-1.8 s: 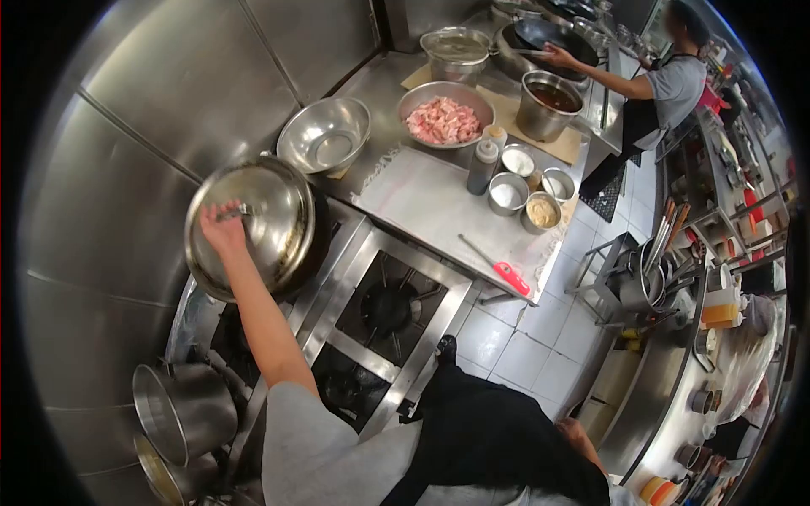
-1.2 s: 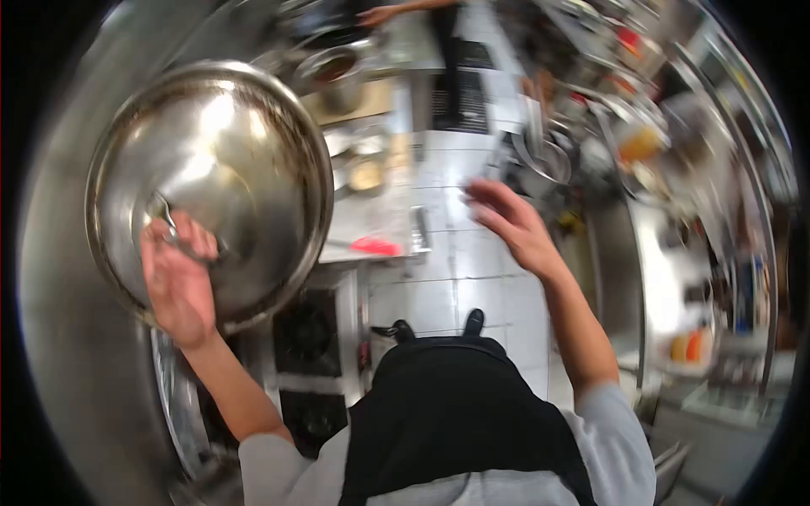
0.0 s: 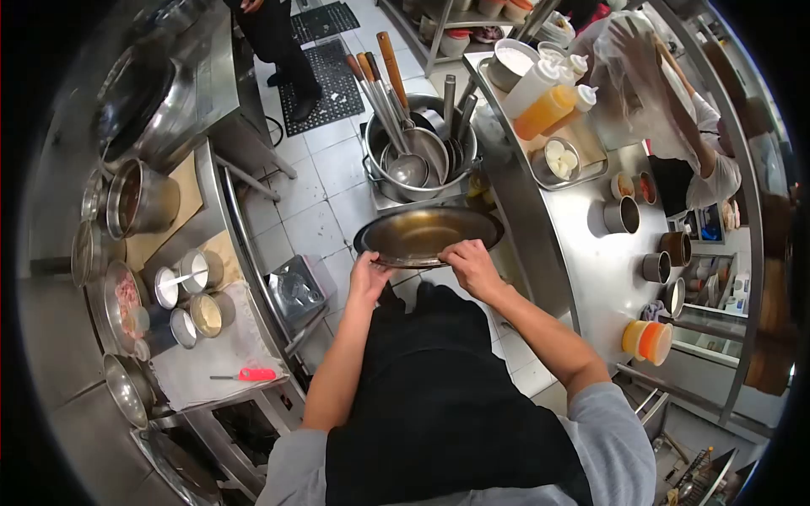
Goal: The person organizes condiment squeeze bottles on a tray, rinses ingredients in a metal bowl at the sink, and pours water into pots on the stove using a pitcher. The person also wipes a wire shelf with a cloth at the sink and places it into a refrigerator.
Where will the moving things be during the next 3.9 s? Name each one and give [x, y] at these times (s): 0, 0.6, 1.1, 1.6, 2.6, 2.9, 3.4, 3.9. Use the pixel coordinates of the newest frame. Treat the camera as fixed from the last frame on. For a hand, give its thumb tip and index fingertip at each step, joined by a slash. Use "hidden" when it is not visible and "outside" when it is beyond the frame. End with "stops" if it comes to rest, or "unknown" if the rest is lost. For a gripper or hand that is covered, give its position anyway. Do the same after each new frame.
large round steel lid: [428, 235] [434, 194] [443, 197] [432, 227] [490, 229] [495, 222] [489, 187] [468, 141]
steel pot holding ladles and utensils: [420, 152] [420, 152] [420, 152] [420, 152] [413, 148] [400, 142] [420, 118] [417, 114]
left hand: [376, 253]/[378, 250] [386, 211]/[390, 209] [399, 211]/[398, 202] [392, 243]/[393, 229] [382, 182]/[376, 180] [352, 157]/[348, 159] [431, 169]/[428, 152] [426, 177]/[427, 160]
right hand: [455, 262]/[444, 257] [462, 203]/[449, 194] [473, 211]/[463, 203] [485, 225]/[485, 232] [513, 246]/[525, 242] [518, 239]/[529, 235] [503, 198]/[515, 193] [472, 141]/[482, 136]

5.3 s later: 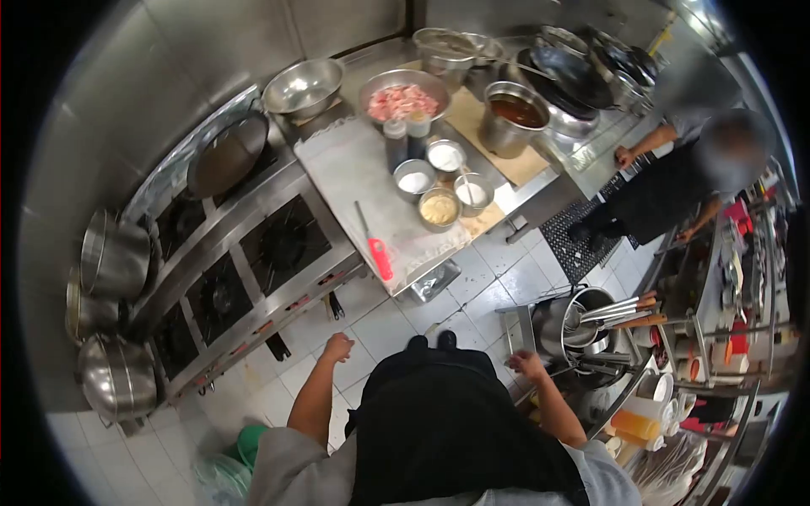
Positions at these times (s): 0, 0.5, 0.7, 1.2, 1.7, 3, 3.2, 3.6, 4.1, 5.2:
left hand: [353, 341]/[349, 339] [343, 439]/[340, 440] [352, 439]/[342, 442] [370, 424]/[367, 425] [324, 428]/[323, 428] [297, 484]/[299, 478] outside outside outside outside
right hand: [512, 355]/[512, 356] [513, 343]/[520, 343] [500, 323]/[507, 322] [359, 214]/[353, 209] [380, 236]/[388, 228] [317, 352]/[321, 347] [314, 364]/[318, 358] [300, 441]/[302, 435] [291, 407]/[291, 402] [265, 465]/[268, 460]

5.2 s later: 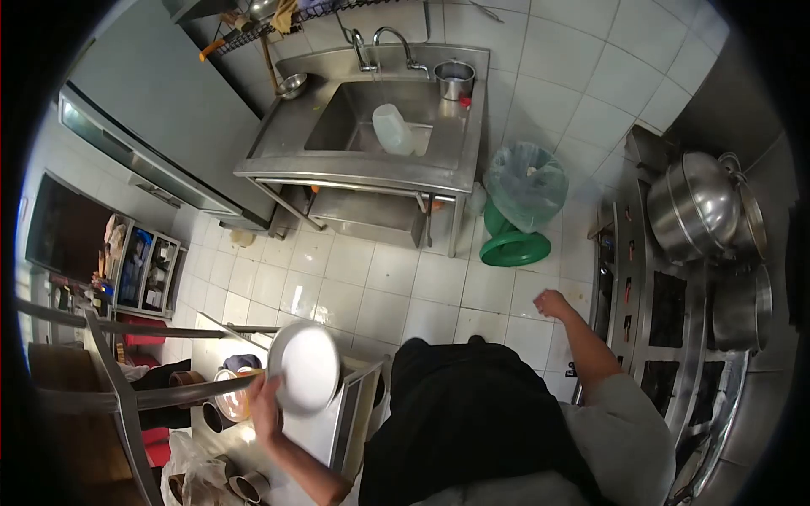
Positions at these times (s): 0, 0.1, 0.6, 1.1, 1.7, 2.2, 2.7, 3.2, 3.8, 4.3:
metal bowl with white contents: [305, 368] [323, 306] [369, 115] [383, 97] [382, 94] [383, 95] [387, 95] [378, 99] [407, 154] [498, 315]
small empty steel bowl: [292, 86] [292, 86] [292, 86] [292, 86] [292, 86] [292, 86] [290, 87] [292, 95] [306, 94] [458, 145]
left hand: [270, 376]/[272, 372] [290, 314]/[294, 315] [353, 123]/[357, 124] [368, 103]/[370, 104] [365, 98]/[368, 101] [363, 93]/[368, 98] [287, 93]/[279, 98] [283, 96]/[281, 100] [291, 92]/[295, 94] [441, 132]/[452, 132]
right hand: [534, 297]/[534, 302] [516, 276]/[519, 278] [522, 309]/[522, 312] [498, 301]/[497, 306] [415, 114]/[416, 116] [395, 98]/[402, 102] [396, 100]/[401, 101] [395, 107]/[399, 110] [425, 179]/[430, 184] [490, 346]/[491, 353]

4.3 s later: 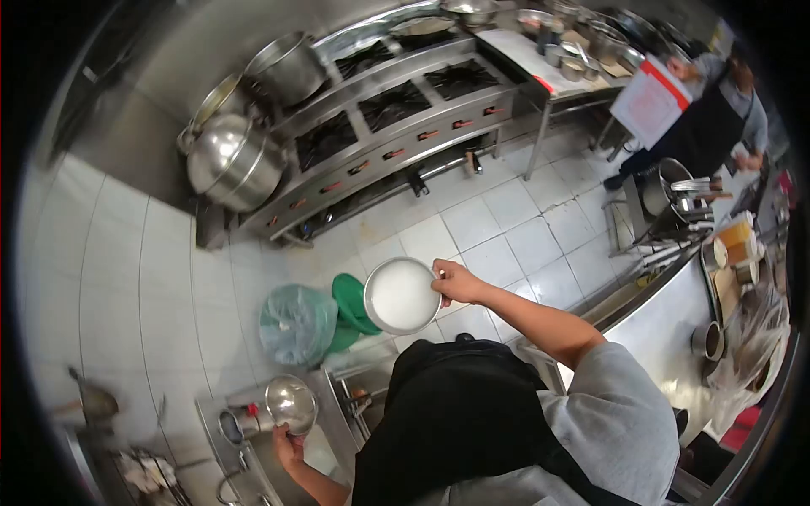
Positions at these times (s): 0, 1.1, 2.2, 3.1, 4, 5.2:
metal bowl with white contents: [402, 296] [537, 96] [524, 52] [521, 52] hidden hidden
small empty steel bowl: [290, 405] [459, 59] [495, 42] [472, 33] [409, 228] [407, 505]
left hand: [286, 424]/[282, 415] [442, 62]/[442, 62] [481, 40]/[479, 40] [455, 34]/[452, 36] [406, 291]/[415, 287] outside
right hand: [433, 284]/[438, 279] [556, 117]/[560, 118] [537, 69]/[541, 70] [537, 65]/[539, 67] [418, 206]/[399, 208] [313, 464]/[308, 457]

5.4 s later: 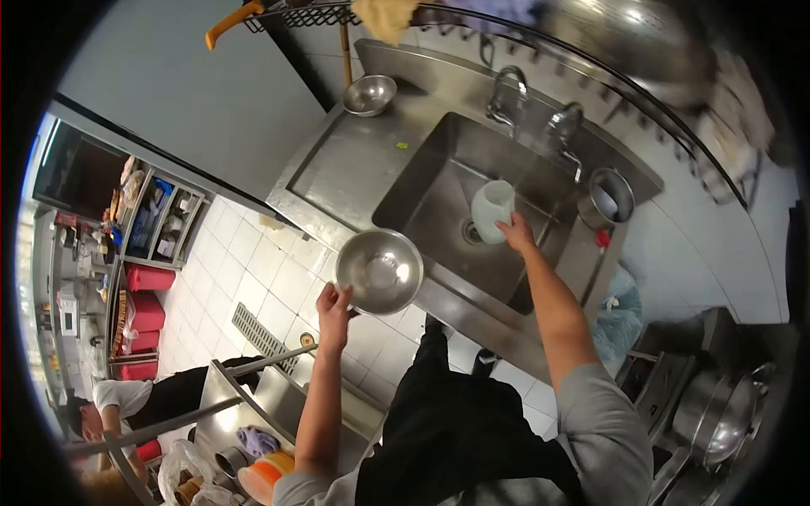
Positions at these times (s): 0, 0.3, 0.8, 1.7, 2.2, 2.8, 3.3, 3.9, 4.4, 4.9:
small empty steel bowl: [378, 271] [406, 186] [435, 194] [493, 191] [489, 184] [418, 173] [424, 208] [459, 238] [622, 347] [614, 387]
translucent white plastic pitcher: [492, 211] [486, 221] [470, 223] [516, 236] [527, 237] [503, 217] [497, 216] [500, 223] stops
left hand: [350, 282]/[347, 294] [386, 198]/[379, 210] [430, 198]/[428, 199] [506, 183]/[510, 179] [509, 188]/[519, 179] [406, 179]/[420, 153] [395, 211]/[414, 186] [441, 227]/[451, 206] [610, 326]/[627, 308] [603, 356]/[605, 351]
right hand: [497, 217]/[509, 210] [488, 225]/[493, 226] [463, 214]/[482, 214] [513, 213]/[539, 229] [532, 213]/[546, 231] [505, 214]/[514, 215] [496, 219]/[510, 217] [526, 308]/[528, 303] [539, 461]/[540, 459] [507, 494]/[506, 493]

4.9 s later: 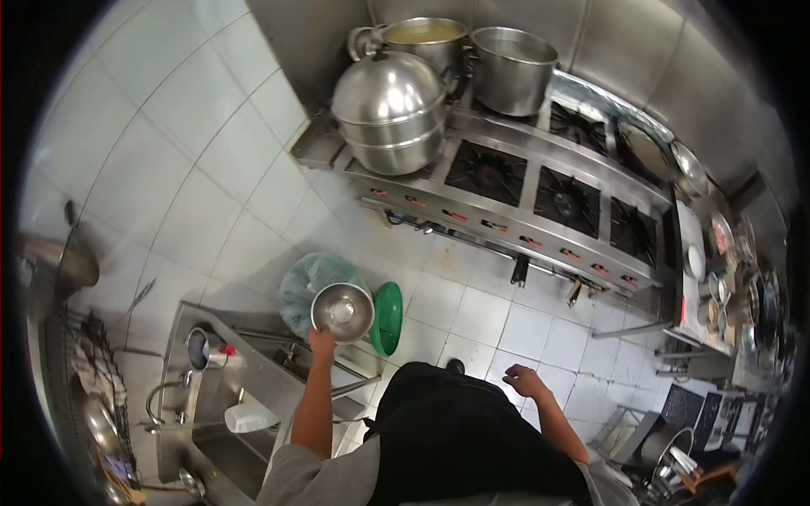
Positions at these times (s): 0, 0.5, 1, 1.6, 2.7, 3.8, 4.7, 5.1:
small empty steel bowl: [342, 312] [431, 291] [605, 320] [693, 245] [712, 226] hidden hidden hidden
left hand: [322, 326]/[322, 321] [404, 292]/[410, 283] [571, 295]/[588, 292] [665, 241]/[662, 241] [705, 270]/[704, 270] [304, 490]/[304, 478] [246, 413]/[251, 412] [237, 424]/[244, 429]
right hand: [504, 374]/[509, 370] [496, 353]/[501, 348] [536, 395]/[539, 398] [591, 401]/[589, 405] [553, 395]/[546, 396] [468, 303]/[467, 304] [442, 358]/[447, 358] [434, 382]/[439, 378]

